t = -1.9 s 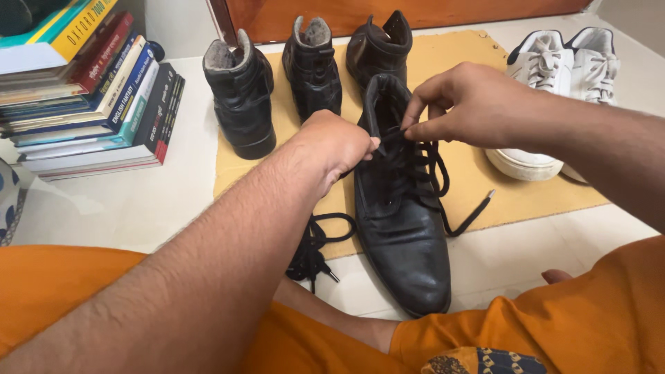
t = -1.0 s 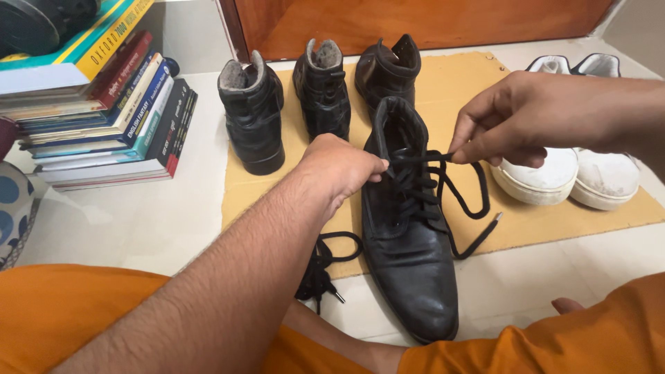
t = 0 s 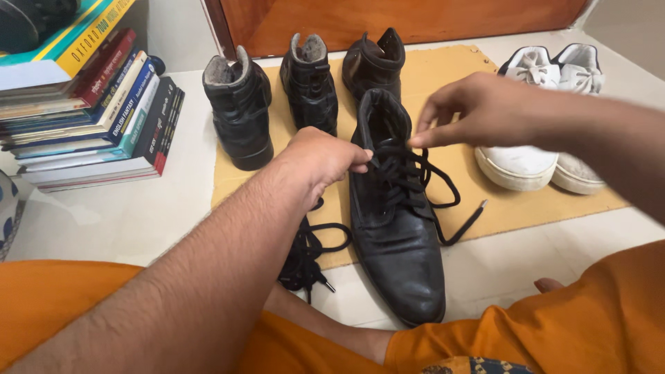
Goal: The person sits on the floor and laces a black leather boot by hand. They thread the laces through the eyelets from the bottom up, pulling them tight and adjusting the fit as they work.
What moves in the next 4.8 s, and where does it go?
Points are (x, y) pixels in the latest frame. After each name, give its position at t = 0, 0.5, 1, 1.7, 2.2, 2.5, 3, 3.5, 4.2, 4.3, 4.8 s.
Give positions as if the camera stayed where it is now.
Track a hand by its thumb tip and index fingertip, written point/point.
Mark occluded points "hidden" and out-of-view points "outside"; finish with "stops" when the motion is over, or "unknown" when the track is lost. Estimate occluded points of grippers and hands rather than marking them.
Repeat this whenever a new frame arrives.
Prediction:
black boot lace: (416, 175) (412, 177) (419, 187) (418, 199) (418, 199) (420, 200) (419, 195) (417, 191) (413, 187) (410, 185) (417, 188)
left hand: (368, 154)/(362, 164) (365, 157)/(361, 163) (369, 157)/(347, 145) (397, 170)/(395, 157) (393, 166)/(385, 161) (395, 169)/(380, 163) (382, 170)/(357, 157) (405, 166)/(395, 152) (393, 159)/(380, 158) (381, 173)/(367, 167) (419, 151)/(414, 141)
right hand: (414, 149)/(424, 142) (395, 154)/(402, 147) (462, 170)/(467, 167) (408, 163)/(437, 174) (406, 170)/(434, 176) (406, 175)/(431, 196) (428, 165)/(431, 192) (433, 164)/(430, 172) (442, 173)/(436, 177) stops

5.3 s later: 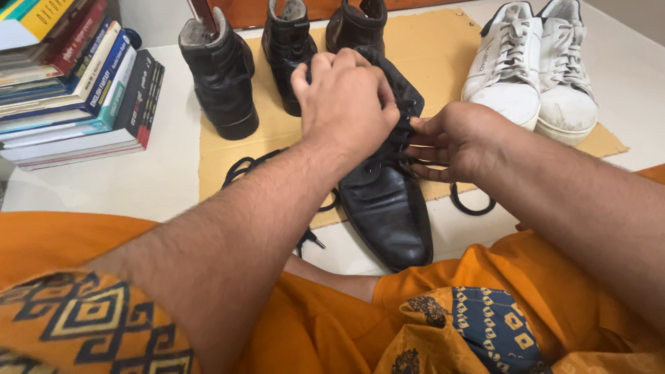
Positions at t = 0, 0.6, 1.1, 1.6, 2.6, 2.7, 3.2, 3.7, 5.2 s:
black boot lace: (396, 137) (382, 128) (397, 142) (390, 139) (394, 134) (395, 136) (385, 130) (380, 128) (377, 131)
left hand: (386, 101)/(382, 104) (346, 128)/(328, 114) (396, 118)/(385, 115) (391, 112)/(383, 107) (395, 91)/(381, 80) (393, 104)/(376, 94) (380, 96)/(340, 82) (353, 105)/(309, 85) (302, 117)/(269, 85)

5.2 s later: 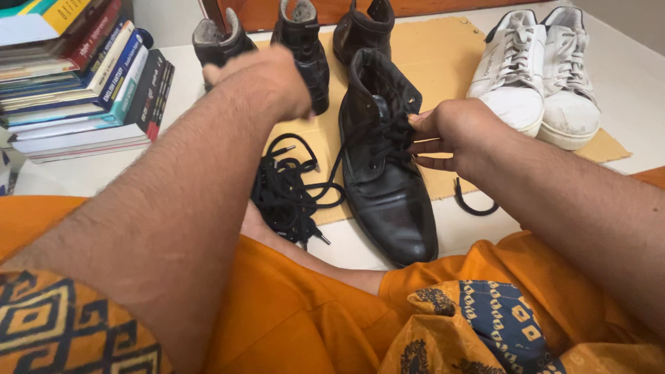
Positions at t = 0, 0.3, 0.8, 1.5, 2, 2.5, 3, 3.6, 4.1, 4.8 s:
black boot lace: (383, 130) (391, 132) (394, 144) (386, 129) (389, 136) (388, 135) (375, 126) (391, 143) (372, 130) (393, 143)
left hand: (310, 114)/(278, 83) (389, 98)/(383, 92) (392, 112)/(373, 84) (358, 107)/(346, 88) (383, 102)/(374, 95) (386, 103)/(373, 93) (344, 91)/(311, 77) (376, 109)/(368, 92) (349, 91)/(328, 75) (383, 111)/(369, 97)

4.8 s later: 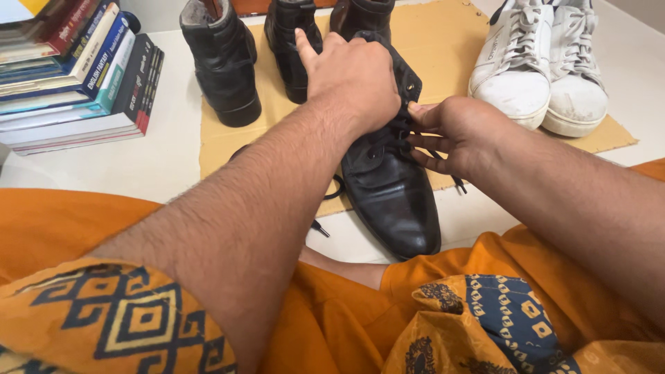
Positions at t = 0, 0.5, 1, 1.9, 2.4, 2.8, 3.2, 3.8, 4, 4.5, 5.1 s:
black boot lace: (395, 132) (373, 116) (390, 128) (375, 118) (377, 121) (392, 133) (379, 123) (376, 125) (374, 125) (374, 125) (369, 125)
left hand: (385, 98)/(369, 83) (363, 75)/(337, 53) (398, 84)/(384, 64) (362, 83)/(331, 41) (380, 72)/(353, 52) (387, 97)/(375, 72) (362, 70)/(336, 46) (326, 97)/(296, 95) (377, 67)/(328, 79) (334, 83)/(340, 95) (330, 101)/(337, 103)
right hand: (413, 110)/(412, 113) (412, 110)/(412, 112) (413, 110)/(411, 112) (411, 111)/(409, 112) (410, 110)/(408, 113) (412, 105)/(411, 111) (412, 110)/(411, 113) (411, 108)/(409, 111) (408, 108)/(408, 111) (387, 84)/(405, 94) (363, 108)/(368, 99)

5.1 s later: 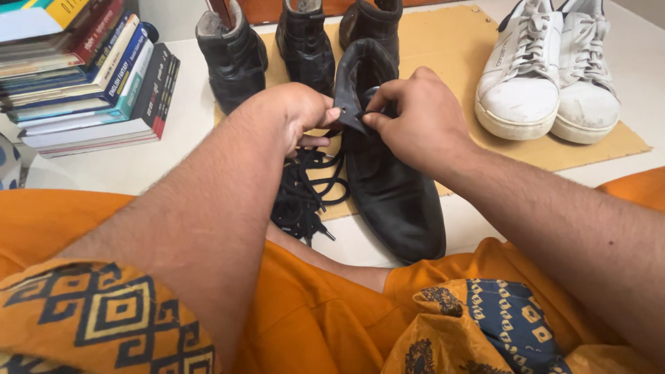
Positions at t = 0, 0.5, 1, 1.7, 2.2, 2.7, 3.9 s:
black boot lace: (375, 137) (389, 128) (375, 139) (402, 122) (375, 142) (396, 134) (385, 136)
right hand: (369, 121)/(374, 112) (414, 98)/(414, 101) (367, 122)/(373, 108) (451, 62)/(446, 73) (367, 125)/(379, 109) (402, 88)/(405, 90) (381, 110)/(393, 109)

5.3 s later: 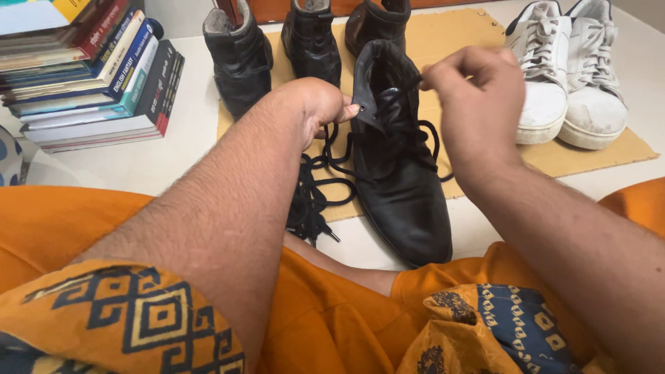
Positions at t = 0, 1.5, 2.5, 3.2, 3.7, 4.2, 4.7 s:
black boot lace: (410, 133) (428, 134) (418, 150) (422, 138) (418, 148) (423, 138) (425, 135)
right hand: (430, 78)/(428, 91) (478, 75)/(478, 85) (403, 130)/(400, 124) (442, 116)/(442, 118) (403, 131)/(398, 119) (427, 104)/(427, 99) (437, 94)/(439, 85)

